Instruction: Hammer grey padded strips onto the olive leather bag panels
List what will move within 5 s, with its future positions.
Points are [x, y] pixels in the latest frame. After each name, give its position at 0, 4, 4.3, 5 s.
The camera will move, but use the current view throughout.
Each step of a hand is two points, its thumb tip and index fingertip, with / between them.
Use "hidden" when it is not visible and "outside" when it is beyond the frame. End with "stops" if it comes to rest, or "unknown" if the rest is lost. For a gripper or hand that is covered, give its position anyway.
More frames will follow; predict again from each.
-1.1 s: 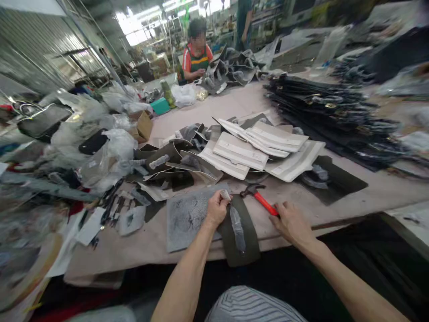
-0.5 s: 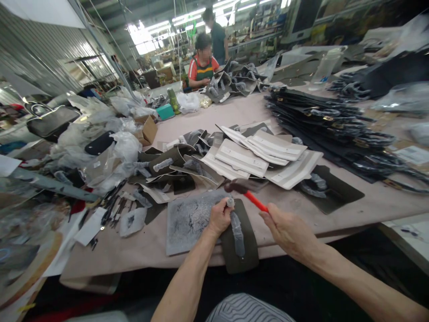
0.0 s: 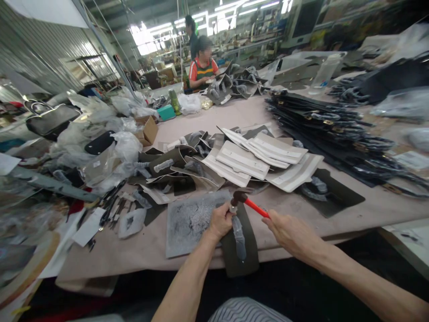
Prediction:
claw hammer with red and black handle: [264, 214] [279, 216] stops
metal punch tool: [233, 209] hidden [194, 209] [201, 206]
olive leather panel with wrapped handle: hidden [279, 139] [286, 146] [227, 236]
right hand: [262, 216]/[272, 226] [301, 151]/[299, 152] [304, 152]/[291, 158] [242, 258]/[242, 257]

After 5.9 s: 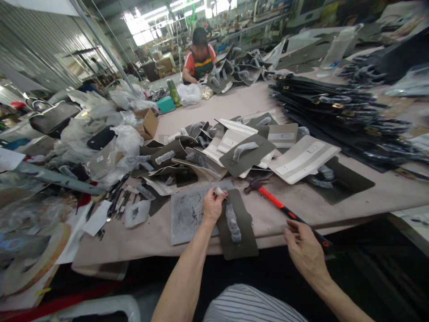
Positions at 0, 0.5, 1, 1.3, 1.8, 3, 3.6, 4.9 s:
claw hammer with red and black handle: [282, 207] [277, 208] [256, 192] [287, 151] [271, 203] [286, 216] [276, 205] [304, 160]
metal punch tool: [219, 191] [220, 193] [225, 194] [225, 193] [226, 196] [220, 188] [223, 193] [228, 196]
left hand: [225, 192]/[222, 192] [226, 194]/[225, 193] [227, 198]/[230, 196] [227, 199]/[230, 196] [228, 199]/[230, 196] [228, 191]/[224, 186] [230, 193]/[227, 192] [231, 200]/[234, 197]
right hand: [286, 229]/[287, 222] [283, 218]/[284, 216] [255, 200]/[261, 206] [273, 169]/[278, 178] [273, 205]/[277, 215] [232, 214]/[236, 205] [268, 205]/[273, 200] [279, 174]/[275, 181]

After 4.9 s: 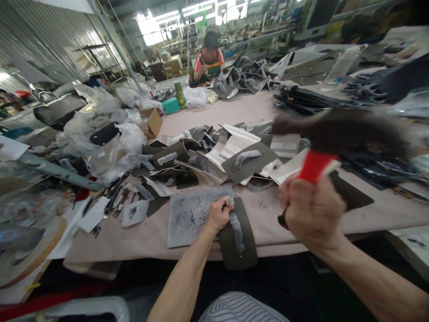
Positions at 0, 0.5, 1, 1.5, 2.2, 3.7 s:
claw hammer with red and black handle: [310, 174] [271, 210] [273, 217] [273, 217] [273, 217] hidden
metal punch tool: [229, 202] [229, 203] [200, 197] hidden hidden [224, 194]
olive leather panel with wrapped handle: hidden hidden hidden hidden [211, 204] [237, 229]
left hand: [231, 206]/[234, 203] [232, 207]/[234, 206] [209, 197]/[208, 197] unknown
right hand: [283, 186]/[279, 192] [269, 211]/[271, 213] [244, 208]/[242, 209] [183, 196]/[183, 190] [227, 194]/[215, 190] unknown

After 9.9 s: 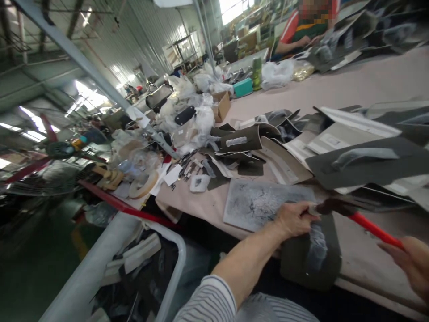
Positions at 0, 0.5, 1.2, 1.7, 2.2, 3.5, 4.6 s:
claw hammer with red and black handle: [389, 240] [404, 241] outside outside outside outside [423, 264]
metal punch tool: [312, 211] [308, 209] [268, 178] [264, 195] hidden [275, 191] [300, 195]
olive leather panel with wrapped handle: [314, 248] [314, 248] [302, 226] [306, 192] hidden hidden hidden
olive leather panel with wrapped handle: [369, 163] [369, 163] [369, 163] [369, 163] [369, 163] [314, 240] [306, 242]
left hand: [316, 218]/[319, 209] [316, 218]/[317, 213] [280, 182]/[275, 180] [266, 198]/[267, 195] unknown
right hand: [373, 232]/[337, 220] [359, 247]/[348, 228] [332, 235]/[330, 235] [323, 203]/[317, 206] [336, 162]/[355, 146] [308, 251]/[297, 226] [409, 269]/[418, 278]

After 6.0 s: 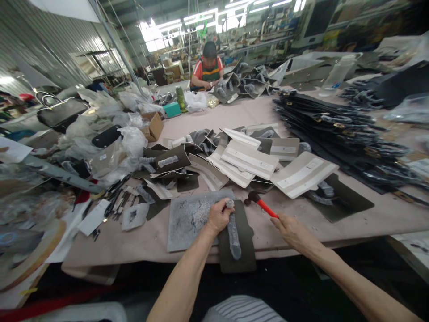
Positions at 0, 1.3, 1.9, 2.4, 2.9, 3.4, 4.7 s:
claw hammer with red and black handle: [273, 215] [284, 226] [284, 226] [281, 222] [276, 208] [285, 203] [297, 231]
olive leather panel with wrapped handle: [236, 237] [236, 232] [239, 234] [241, 240] [241, 240] [241, 240] [199, 212]
right hand: [272, 217]/[277, 225] [231, 228]/[232, 218] [234, 230]/[233, 221] [276, 226]/[280, 221] [269, 217]/[274, 227] [270, 214]/[277, 225] [228, 196]/[221, 191]

